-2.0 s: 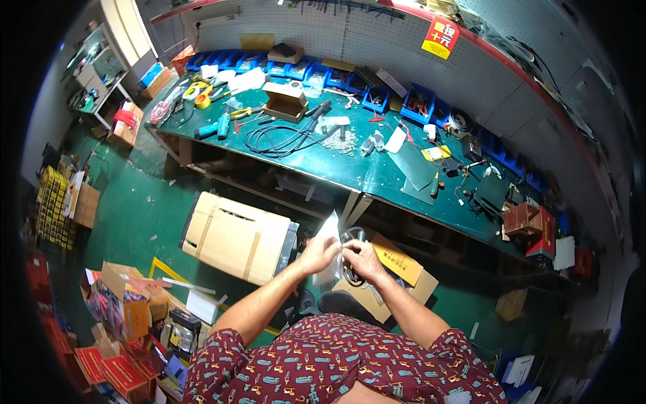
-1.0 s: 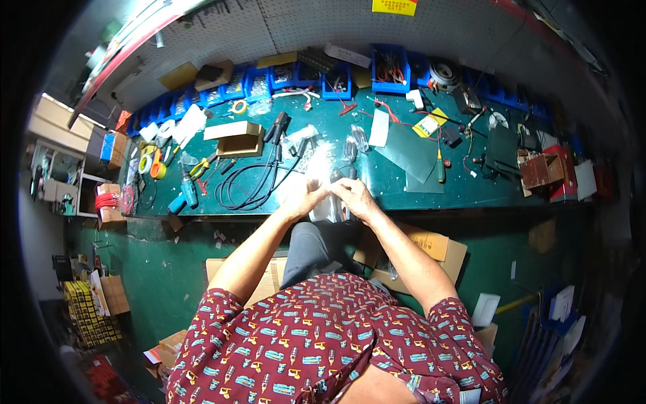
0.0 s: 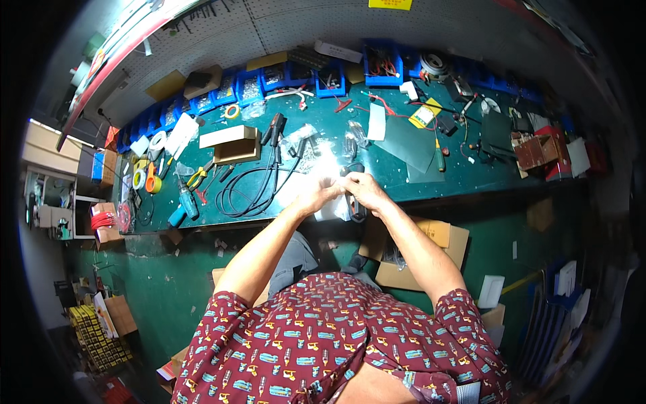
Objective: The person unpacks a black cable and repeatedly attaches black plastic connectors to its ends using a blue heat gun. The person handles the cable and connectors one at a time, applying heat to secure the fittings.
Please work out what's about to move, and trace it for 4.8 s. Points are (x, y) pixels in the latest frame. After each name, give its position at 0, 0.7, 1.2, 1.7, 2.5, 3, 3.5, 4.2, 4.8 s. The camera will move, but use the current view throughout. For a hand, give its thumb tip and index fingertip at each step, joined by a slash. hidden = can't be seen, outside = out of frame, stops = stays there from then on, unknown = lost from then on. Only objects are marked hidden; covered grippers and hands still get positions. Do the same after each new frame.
small clear zip bag: (327, 189) (327, 188) (330, 187) (329, 186) (328, 187) (335, 188) (344, 188) (376, 156) (397, 159)
tightly coiled black cable with clamp: (355, 193) (354, 192) (356, 192) (355, 192) (355, 191) (360, 178) (389, 185) (403, 149) (400, 192)
left hand: (345, 189)/(340, 192) (343, 188)/(337, 196) (342, 192)/(340, 197) (341, 190)/(339, 195) (339, 185)/(337, 192) (338, 186)/(337, 192) (322, 185)/(318, 193) (356, 140)/(349, 140) (379, 167)/(372, 167)
right hand: (342, 180)/(342, 190) (342, 197)/(342, 195) (346, 193)/(345, 197) (344, 198)/(345, 197) (345, 192)/(344, 195) (344, 191)/(348, 191) (374, 182)/(377, 185) (386, 152)/(390, 152) (388, 190)/(389, 187)

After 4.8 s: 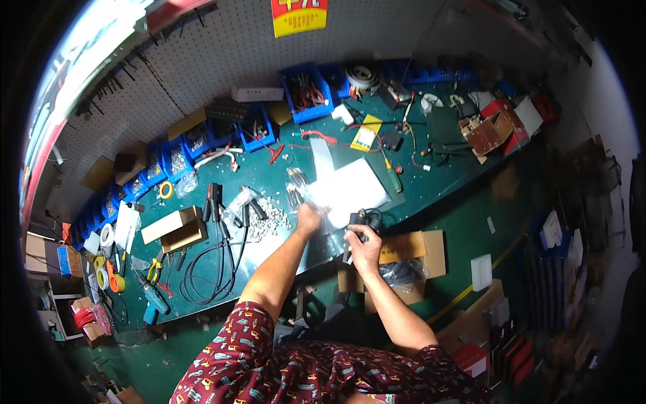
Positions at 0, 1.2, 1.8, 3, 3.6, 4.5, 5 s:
small clear zip bag: (348, 192) (334, 178) stops
large clear zip bag: hidden (362, 138) (302, 201) (199, 282) (210, 265) (213, 272) (211, 274)
tightly coiled black cable with clamp: (361, 230) (341, 300) (318, 283) (268, 295) (291, 309) (245, 302) (226, 293)
left hand: (331, 206)/(325, 208) (346, 141)/(340, 136) (238, 222)/(235, 220) (236, 289)/(223, 280) (180, 272)/(174, 272) (188, 276)/(181, 275) (188, 274)/(179, 270)
right hand: (348, 233)/(349, 229) (331, 298)/(332, 295) (313, 280)/(313, 273) (261, 297)/(260, 286) (285, 308)/(283, 299) (241, 302)/(239, 294) (222, 298)/(220, 291)

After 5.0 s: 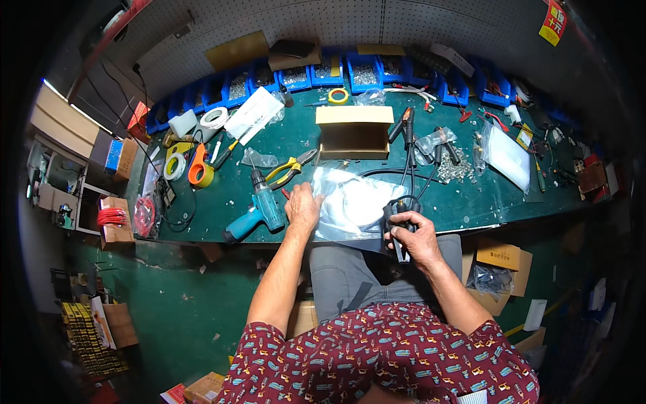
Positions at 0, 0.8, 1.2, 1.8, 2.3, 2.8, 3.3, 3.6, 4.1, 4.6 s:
large clear zip bag: (353, 207) (311, 188) (363, 199) (385, 214) (396, 218) (415, 205) (423, 194) (427, 193) (425, 190) (428, 202)
tightly coiled black cable with clamp: (401, 224) (432, 229) (415, 216) (424, 223) (430, 224) (450, 205) (445, 209) (464, 204) (478, 236) (448, 237)
left hand: (322, 199)/(309, 190) (271, 158)/(262, 152) (395, 203)/(391, 203) (414, 211)/(407, 219) (425, 216)/(416, 224) (407, 222)/(395, 227) (421, 216)/(413, 202) (400, 197)/(397, 196) (421, 203)/(415, 205) (426, 212)/(418, 216)
right hand: (393, 230)/(391, 220) (426, 233)/(422, 224) (407, 214)/(401, 210) (412, 227)/(409, 219) (422, 219)/(416, 225) (438, 207)/(438, 208) (434, 210)/(435, 208) (451, 205)/(453, 206) (489, 250)/(495, 203) (456, 245)/(451, 212)

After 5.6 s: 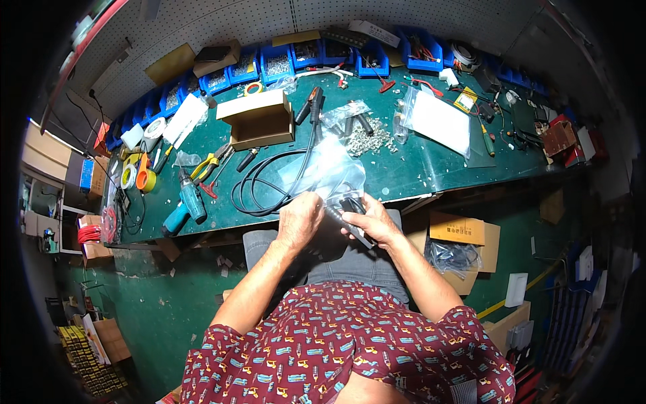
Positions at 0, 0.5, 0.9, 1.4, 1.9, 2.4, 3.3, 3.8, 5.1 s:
large clear zip bag: (327, 177) (335, 177) (334, 179) (334, 182) (335, 181) (339, 174) (341, 182) (329, 172) (335, 176)
tightly coiled black cable with clamp: (350, 215) (350, 213) (350, 211) (354, 210) (352, 208) (352, 204) (365, 204) (346, 174) (339, 184)
left hand: (323, 207)/(315, 206) (320, 204)/(315, 201) (327, 202)/(319, 205) (330, 202)/(322, 208) (335, 209)/(324, 216) (322, 205)/(318, 205) (338, 211)/(332, 216) (297, 158)/(290, 171) (291, 168)/(290, 167)
right hand: (345, 214)/(345, 196) (353, 205)/(353, 195) (350, 205)/(358, 187) (349, 210)/(357, 185) (350, 210)/(361, 185) (356, 192)/(365, 186) (387, 179)/(383, 187) (399, 136)/(401, 150) (391, 150)/(388, 149)

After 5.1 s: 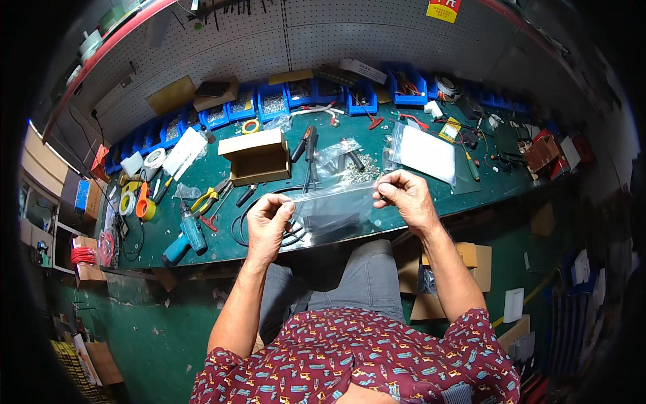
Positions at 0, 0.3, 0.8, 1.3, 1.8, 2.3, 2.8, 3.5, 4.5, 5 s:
large clear zip bag: (336, 210) (337, 211) (331, 217) (293, 214) (432, 257) (449, 280) stops
tightly coiled black cable with clamp: (336, 217) (336, 218) (334, 225) (391, 244) (445, 261) (448, 281) hidden hidden hidden hidden
loosely looped black cable with clamp: (257, 212) (257, 212) (257, 212) (257, 212) (257, 212) (257, 212) (257, 212) (288, 217) (298, 234) (306, 238)
left hand: (291, 203)/(290, 203) (302, 205)/(299, 204) (310, 209)/(307, 209) (301, 207)/(295, 210) (388, 242)/(390, 238) (350, 249)/(353, 246) (301, 251)/(297, 241) (246, 220)/(241, 217) (252, 198)/(244, 191) (250, 193)/(250, 193)
right hand: (382, 185)/(379, 184) (377, 192)/(377, 188) (359, 207)/(360, 189) (326, 218)/(333, 208) (467, 249)/(464, 254) (457, 283)/(460, 282) (370, 206)/(369, 200) (292, 240)/(290, 236) (313, 208)/(304, 213) (306, 225)/(302, 225)

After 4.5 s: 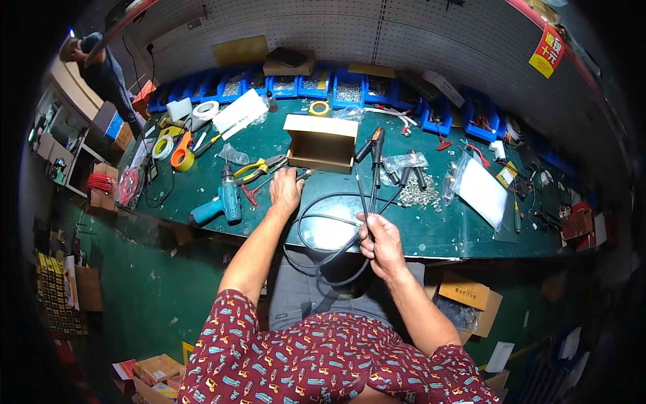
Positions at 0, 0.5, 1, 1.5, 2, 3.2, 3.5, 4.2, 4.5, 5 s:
loosely looped black cable with clamp: (338, 232) (344, 238) (347, 237) (347, 240) (343, 239) (352, 244) (345, 242) stops
black plastic connector sleeve: (301, 177) (314, 185) (327, 188) (349, 212) (362, 254) (388, 261) hidden hidden hidden hidden
small metal ferrule: hidden hidden hidden hidden (341, 179) (346, 213) (348, 221) (355, 239) stops
left hand: (301, 182)/(295, 172) (310, 181)/(308, 180) (330, 188)/(326, 185) (342, 204)/(344, 204) (351, 228)/(350, 231) (339, 181)/(331, 178) (344, 223)/(341, 215) (347, 239)/(346, 231) stops
right hand: (371, 216)/(359, 217) (358, 231)/(352, 229) (358, 231)/(352, 226) (358, 219)/(351, 221) (357, 234)/(349, 234) (382, 233)/(371, 231) (373, 239)/(367, 234) (368, 247)/(365, 242) stops

